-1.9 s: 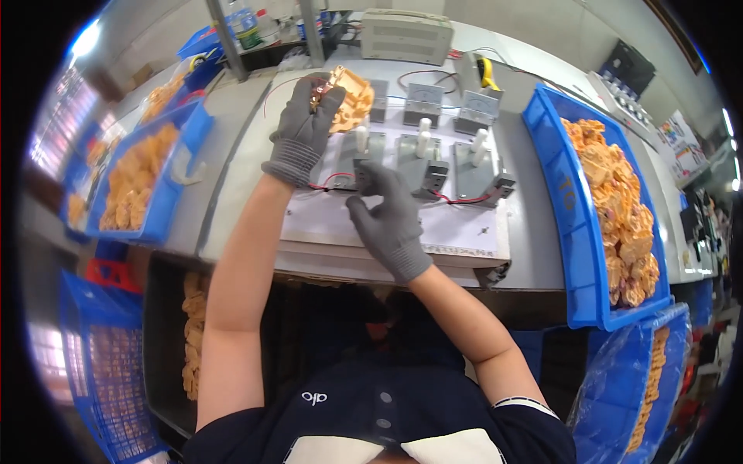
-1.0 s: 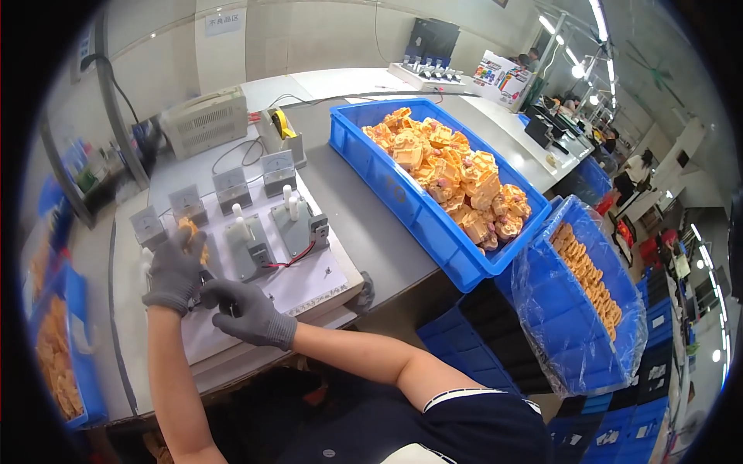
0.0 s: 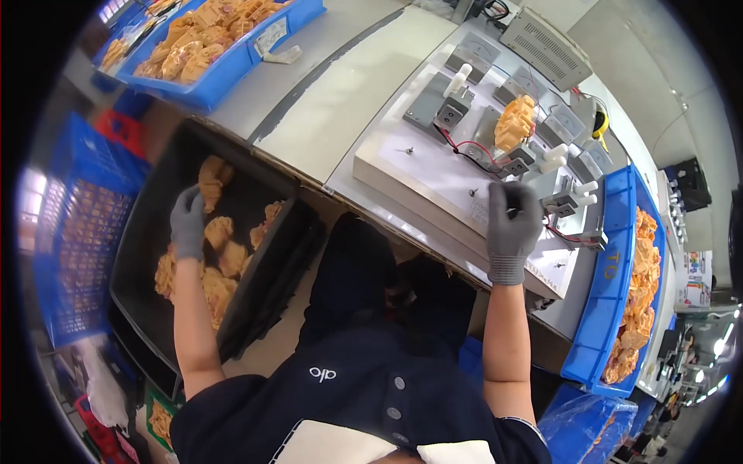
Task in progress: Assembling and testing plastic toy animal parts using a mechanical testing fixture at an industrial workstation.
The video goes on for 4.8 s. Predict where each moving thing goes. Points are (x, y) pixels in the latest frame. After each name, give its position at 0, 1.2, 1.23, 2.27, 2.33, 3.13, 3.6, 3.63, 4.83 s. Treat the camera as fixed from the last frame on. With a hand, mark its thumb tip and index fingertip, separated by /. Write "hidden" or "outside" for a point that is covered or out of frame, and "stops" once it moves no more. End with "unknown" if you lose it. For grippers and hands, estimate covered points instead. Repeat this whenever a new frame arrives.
orange plastic toy gearbox: (218, 232) (218, 232) (218, 232) (218, 232) (218, 232) hidden hidden hidden (473, 136)
left hand: (197, 195)/(195, 186) (495, 97)/(490, 121) (493, 95)/(490, 121) (205, 252)/(202, 248) (215, 252)/(211, 243) (231, 250)/(212, 230) (224, 272)/(223, 259) (226, 262)/(224, 250) (425, 135)/(446, 112)
right hand: (486, 189)/(494, 186) (490, 193)/(513, 174) (489, 194)/(513, 173) (513, 191)/(527, 175) (515, 191)/(530, 175) (517, 206)/(536, 194) (510, 204)/(530, 191) (511, 205)/(531, 193) (455, 196)/(459, 191)

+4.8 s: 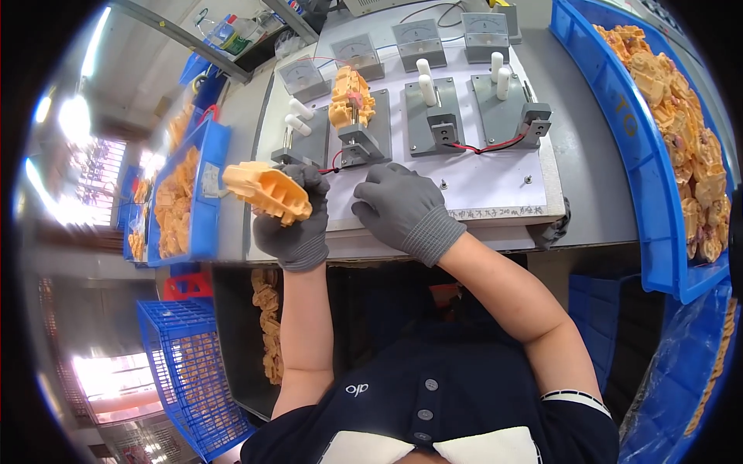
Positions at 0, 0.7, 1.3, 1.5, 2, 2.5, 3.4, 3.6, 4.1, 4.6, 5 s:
orange plastic toy gearbox: (351, 99) (351, 99) (351, 99) (351, 99) (351, 99) (351, 99) (351, 99) (351, 99) (357, 98) (239, 188) hidden
orange plastic toy gearbox: (268, 191) (295, 181) (290, 185) (296, 182) (285, 186) (314, 175) (308, 178) (340, 181) (368, 186) (239, 230) (135, 213)
left hand: (259, 213)/(272, 174) (290, 209)/(286, 160) (289, 211)/(284, 161) (288, 214)/(287, 154) (278, 216)/(290, 157) (290, 195)/(312, 151) (284, 202)/(317, 146) (311, 210)/(336, 146) (354, 218)/(360, 147) (240, 260)/(240, 204) (131, 225)/(132, 215)
right hand: (361, 205)/(364, 196) (367, 203)/(362, 183) (364, 204)/(359, 184) (369, 202)/(365, 182) (370, 201)/(365, 178) (375, 195)/(380, 172) (374, 198)/(374, 175) (383, 194)/(376, 168) (344, 110)/(352, 82) (256, 217)/(239, 163) (337, 187)/(324, 128)

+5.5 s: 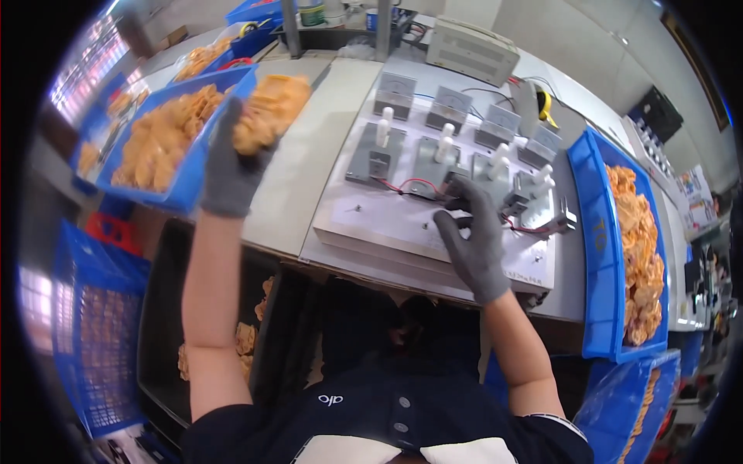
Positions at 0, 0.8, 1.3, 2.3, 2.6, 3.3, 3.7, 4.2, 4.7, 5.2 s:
orange plastic toy gearbox: (271, 111) (454, 127) (444, 145) (444, 145) (444, 145) (444, 145) (444, 145) (444, 145) (444, 145) (460, 124)
orange plastic toy gearbox: hidden hidden hidden (245, 338) (218, 310) (315, 186) (383, 182) (394, 190) (385, 197) (404, 211)
left hand: (231, 103)/(244, 105) (473, 148)/(451, 124) (338, 112)/(327, 88) (246, 352)/(235, 341) (214, 309)/(210, 309) (272, 184)/(306, 188) (349, 165)/(382, 167) (362, 185)/(395, 169) (358, 198)/(392, 162) (379, 208)/(403, 182)
right hand: (440, 214)/(456, 179) (434, 228)/(443, 194) (417, 219)/(438, 211) (436, 220)/(438, 219) (435, 226)/(440, 216) (416, 235)/(422, 225) (415, 232)/(422, 220) (412, 234)/(421, 219) (428, 223)/(434, 210) (420, 155)/(435, 126)

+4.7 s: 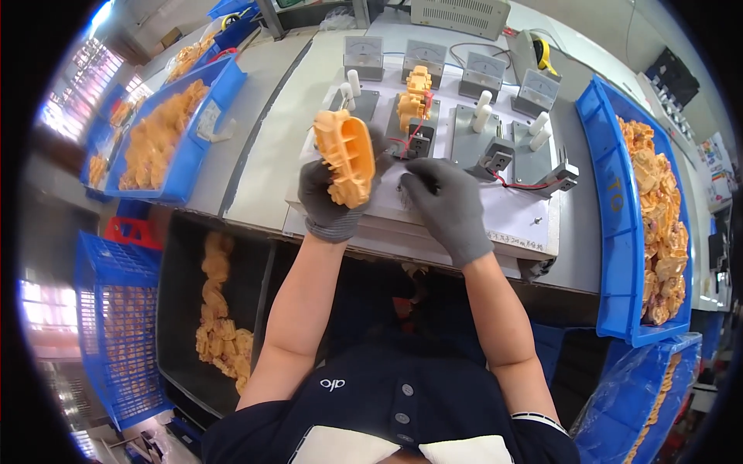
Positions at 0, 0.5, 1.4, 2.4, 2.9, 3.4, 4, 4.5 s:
orange plastic toy gearbox: (414, 99) (433, 73) hidden hidden hidden hidden hidden hidden
orange plastic toy gearbox: (345, 158) (377, 170) (347, 174) (420, 79) (417, 99) stops
orange plastic toy gearbox: hidden hidden hidden hidden hidden hidden (244, 346) (196, 276)
left hand: (317, 163)/(354, 121) (349, 171)/(379, 142) (317, 179)/(334, 146) (434, 77)/(415, 47) (392, 64)/(367, 32) (196, 247)/(194, 243) (248, 341)/(248, 341) (204, 283)/(192, 275)
right hand: (404, 182)/(411, 167) (389, 111)/(408, 79) (568, 77)/(570, 49) (406, 183)/(417, 148) (393, 193)/(412, 176) (407, 172)/(415, 163) (431, 149)/(435, 153) (431, 164)/(430, 159)

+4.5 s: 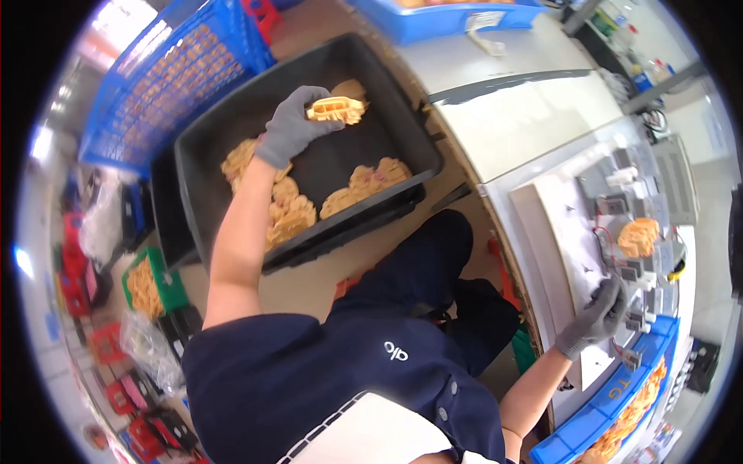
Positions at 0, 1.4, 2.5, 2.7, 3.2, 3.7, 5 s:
orange plastic toy gearbox: (637, 238) (637, 238) (637, 238) (637, 238) (637, 238) (637, 238) outside
orange plastic toy gearbox: (336, 110) (526, 207) (576, 259) (585, 231) (576, 211) (579, 247) (561, 224)
left hand: (336, 124)/(331, 104) (539, 191)/(548, 172) (593, 261)/(580, 239) (585, 254)/(588, 227) (580, 206)/(588, 180) (608, 253)/(600, 217) (571, 216)/(582, 205)
right hand: (612, 280)/(609, 273) (585, 304)/(595, 304) (590, 301)/(606, 271) (591, 294)/(600, 280) (574, 263)/(588, 261) (572, 261)/(584, 252) outside

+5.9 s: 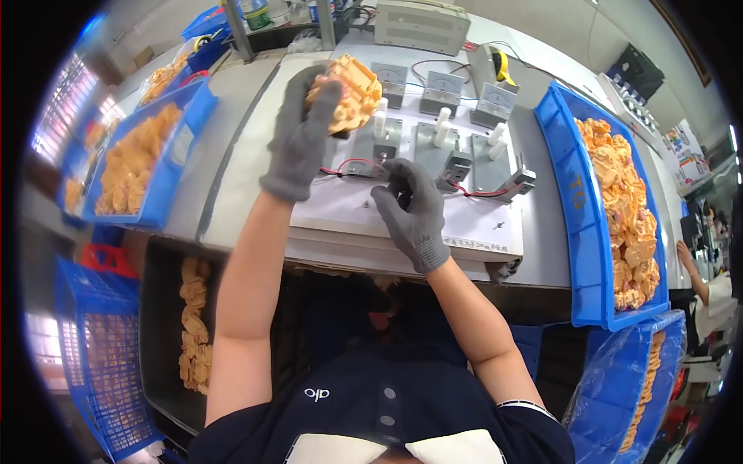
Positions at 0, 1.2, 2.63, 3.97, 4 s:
orange plastic toy gearbox: (347, 94) (373, 122) stops
left hand: (333, 81)/(329, 75) (266, 127)/(249, 102) (316, 172)/(336, 152) (171, 270)/(167, 272) (181, 275)/(174, 276)
right hand: (376, 193)/(386, 161) (361, 204)/(379, 196) (405, 186)/(405, 177) (415, 173)/(416, 165) (417, 172)/(419, 164)

